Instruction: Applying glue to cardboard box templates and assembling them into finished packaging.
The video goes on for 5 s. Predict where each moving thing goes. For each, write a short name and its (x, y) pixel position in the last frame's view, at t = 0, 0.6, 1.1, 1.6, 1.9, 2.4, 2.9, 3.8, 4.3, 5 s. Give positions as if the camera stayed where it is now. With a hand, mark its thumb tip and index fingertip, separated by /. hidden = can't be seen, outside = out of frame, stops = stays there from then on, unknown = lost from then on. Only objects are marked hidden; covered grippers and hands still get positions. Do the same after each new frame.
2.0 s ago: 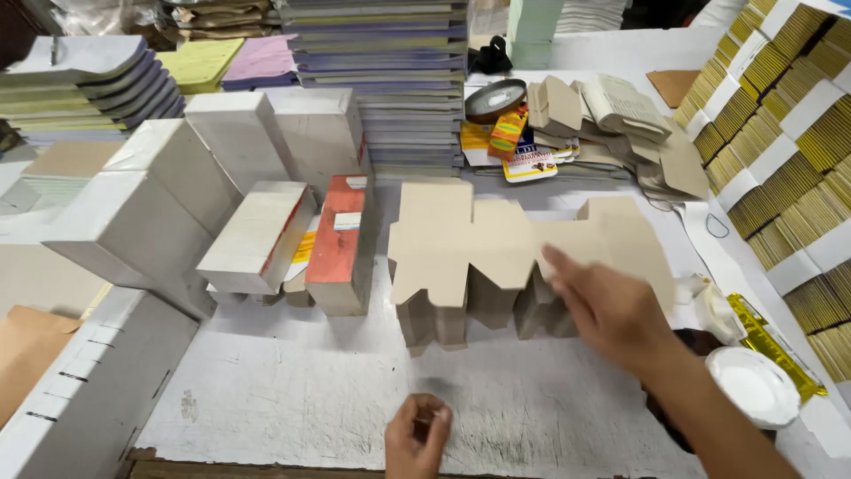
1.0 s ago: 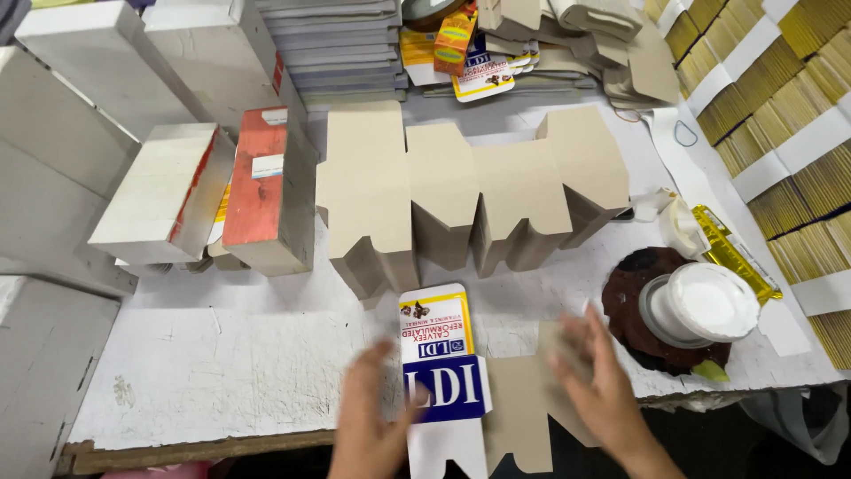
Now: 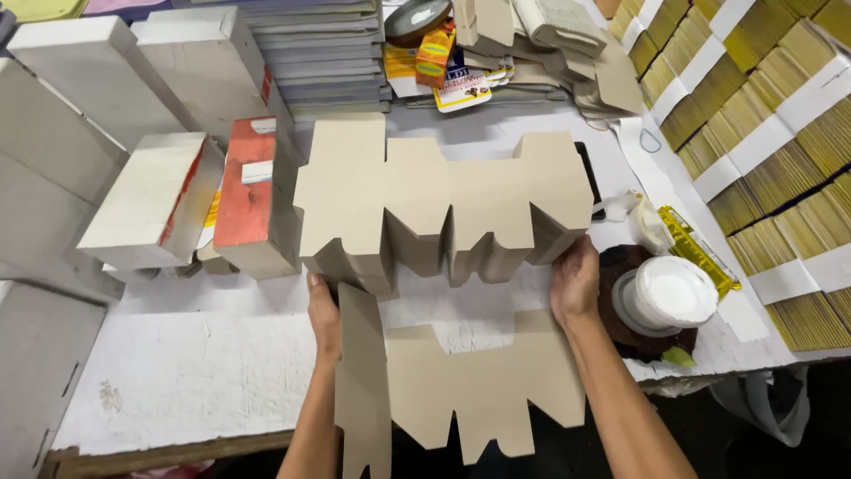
stack of flat die-cut cardboard box templates: (445, 206) (449, 194) (447, 211) (440, 209) (444, 208) (449, 229) (448, 219) stops
LDI printed cardboard box template: (455, 381) (455, 381) (455, 381) (455, 381) (455, 381) (455, 381) (455, 381) (461, 379) (467, 387) (475, 399)
left hand: (312, 278)/(328, 257) (305, 322)/(306, 297) (304, 283)/(326, 266) (297, 291)/(323, 268) (299, 286)/(327, 263) (292, 298)/(329, 282) (283, 287)/(329, 270) (460, 447)/(454, 390) (454, 470)/(447, 414) outside/(438, 408)
right hand: (592, 237)/(566, 216) (583, 256)/(597, 237) (589, 233)/(565, 213) (601, 213)/(566, 199) (587, 185)/(552, 179) (597, 182)/(554, 172) (610, 191)/(562, 180) (516, 341)/(559, 300) (536, 351)/(582, 296) (650, 325)/(685, 286)

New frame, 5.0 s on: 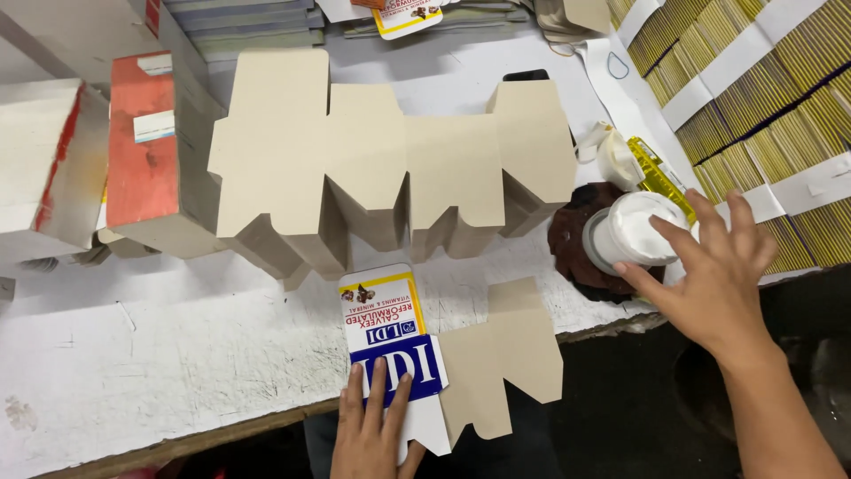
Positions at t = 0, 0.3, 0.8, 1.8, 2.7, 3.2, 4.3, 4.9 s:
LDI printed cardboard box template: (443, 365) (445, 364) (446, 363) (429, 364) (423, 359) (412, 364) (410, 366) (403, 367)
left hand: (420, 440)/(405, 372) (421, 438)/(400, 369) (421, 437)/(401, 367) (430, 440)/(402, 373) (433, 436)/(401, 373) (451, 472)/(402, 367) (481, 433)/(433, 362) (477, 424)/(440, 352)
right hand: (621, 272)/(657, 228) (611, 268)/(646, 240) (618, 270)/(651, 238) (455, 356)/(438, 345) (524, 375)/(554, 308) (462, 364)/(469, 311) (465, 359)/(471, 307) (424, 224)/(398, 129)

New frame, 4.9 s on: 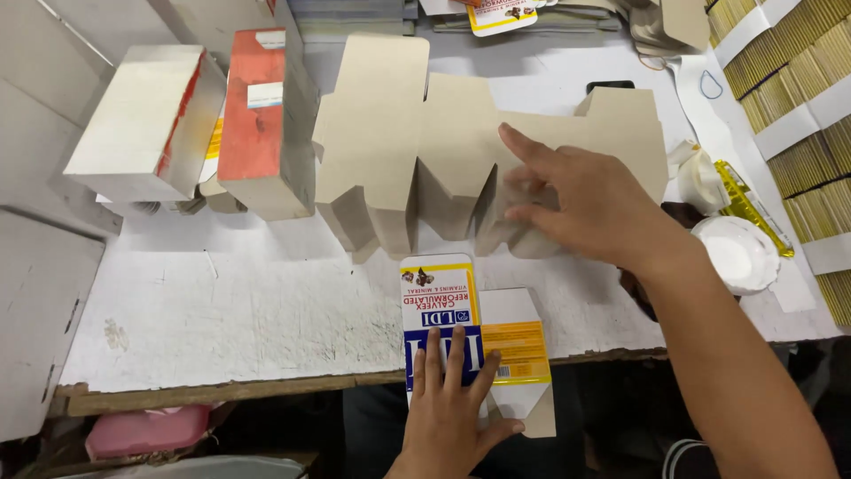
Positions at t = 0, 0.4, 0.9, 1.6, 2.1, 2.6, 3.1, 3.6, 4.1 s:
LDI printed cardboard box template: (479, 357) (502, 310) (502, 310) (502, 310) (502, 310) (502, 310) hidden hidden hidden
LDI printed cardboard box template: (489, 137) (486, 364) (473, 364) (495, 364) (493, 362) (490, 367) (487, 363) stops
left hand: (523, 430)/(493, 354) (509, 425)/(477, 369) (488, 433)/(456, 355) (466, 436)/(437, 370) (466, 435)/(438, 368) (480, 459)/(438, 369) (471, 454)/(441, 365) (473, 443)/(439, 372) (492, 439)/(442, 359)
right hand: (511, 223)/(505, 129) (531, 448)/(509, 409) (504, 401)/(514, 341) (522, 371)/(492, 346) (526, 420)/(497, 390) (544, 408)/(559, 339) (498, 439)/(521, 354) (506, 359)/(523, 306) (503, 361)/(522, 309)

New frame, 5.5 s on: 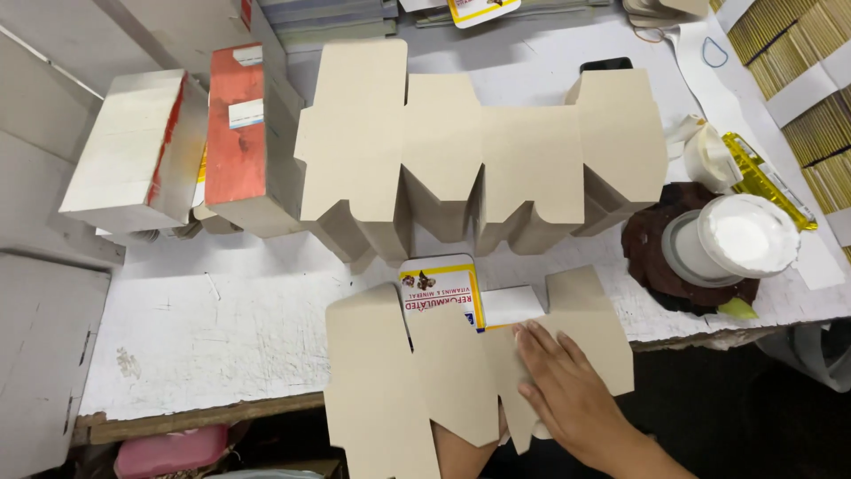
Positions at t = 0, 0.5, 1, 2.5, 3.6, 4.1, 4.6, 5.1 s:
LDI printed cardboard box template: (479, 367) (489, 363) (498, 361) (496, 361) (496, 358) (488, 362) (482, 359) (482, 366)
left hand: (499, 420)/(474, 365) (463, 434)/(431, 363) (478, 437)/(443, 363) (480, 436)/(443, 359) (474, 434)/(442, 359) (468, 420)/(442, 365) (468, 417)/(441, 364) (462, 426)/(440, 367)
right hand: (519, 391)/(520, 335) (511, 381)/(525, 323) (582, 367)/(615, 305) (715, 336)/(697, 323) (547, 411)/(516, 384) (510, 382)/(518, 316) (507, 380)/(515, 320) (497, 348)/(507, 289)

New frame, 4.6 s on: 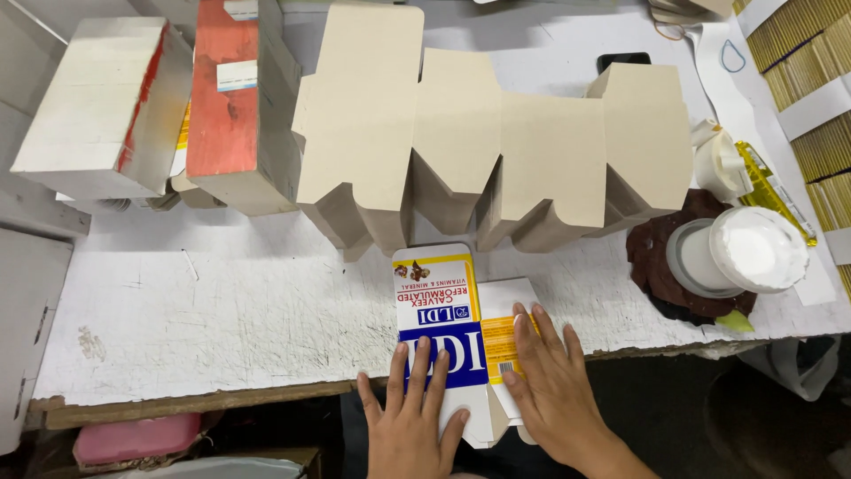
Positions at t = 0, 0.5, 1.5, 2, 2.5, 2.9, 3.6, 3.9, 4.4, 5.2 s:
stack of flat die-cut cardboard box templates: (493, 146) (493, 146) (493, 146) (493, 146) (487, 149) (506, 140) (500, 137) (503, 141) (513, 142) (507, 148)
left hand: (464, 410)/(440, 356) (458, 419)/(438, 358) (441, 324)/(421, 301) (374, 264)/(327, 222) (346, 247)/(330, 235) (356, 233)/(339, 206) (483, 373)/(476, 323) (484, 375)/(476, 324) stops
right hand: (507, 375)/(520, 315) (501, 342)/(516, 282) (502, 331)/(518, 281) (500, 332)/(518, 281) (497, 330)/(518, 281) (492, 332)/(514, 281) (558, 307)/(598, 260) (696, 197)/(669, 176) (682, 126)/(656, 106) (598, 321)/(641, 275)

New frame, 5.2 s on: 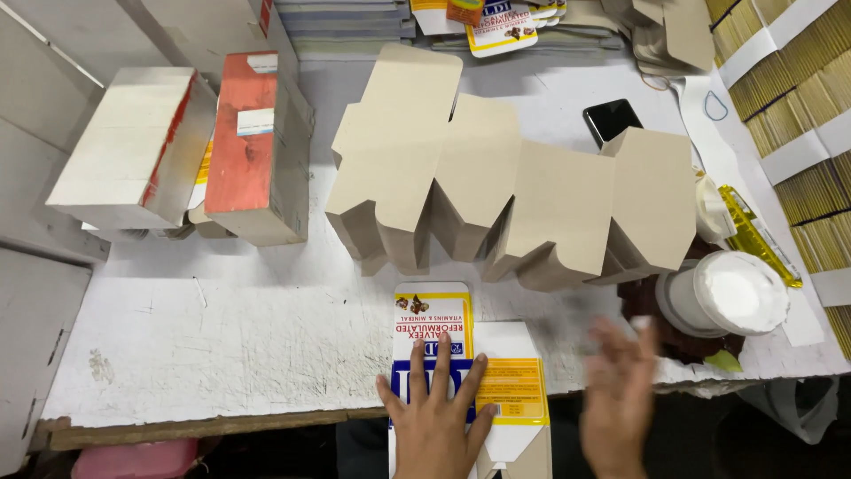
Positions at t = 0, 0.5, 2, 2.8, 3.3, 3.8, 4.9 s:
LDI printed cardboard box template: (472, 392) (480, 388) (483, 388) (484, 392) (484, 391) (485, 390) (460, 317)
LDI printed cardboard box template: hidden hidden hidden hidden hidden (517, 172) (472, 382)
left hand: (492, 407)/(482, 356) (436, 351)/(381, 307) (443, 415)/(427, 361) outside/(462, 405) outside/(460, 393) (506, 428)/(496, 373) (491, 430)/(480, 396)
right hand: (597, 357)/(637, 314) (567, 320)/(685, 303) (527, 389)/(548, 337) (517, 407)/(541, 349) (517, 408)/(532, 351) (524, 401)/(547, 325) (522, 436)/(517, 377)

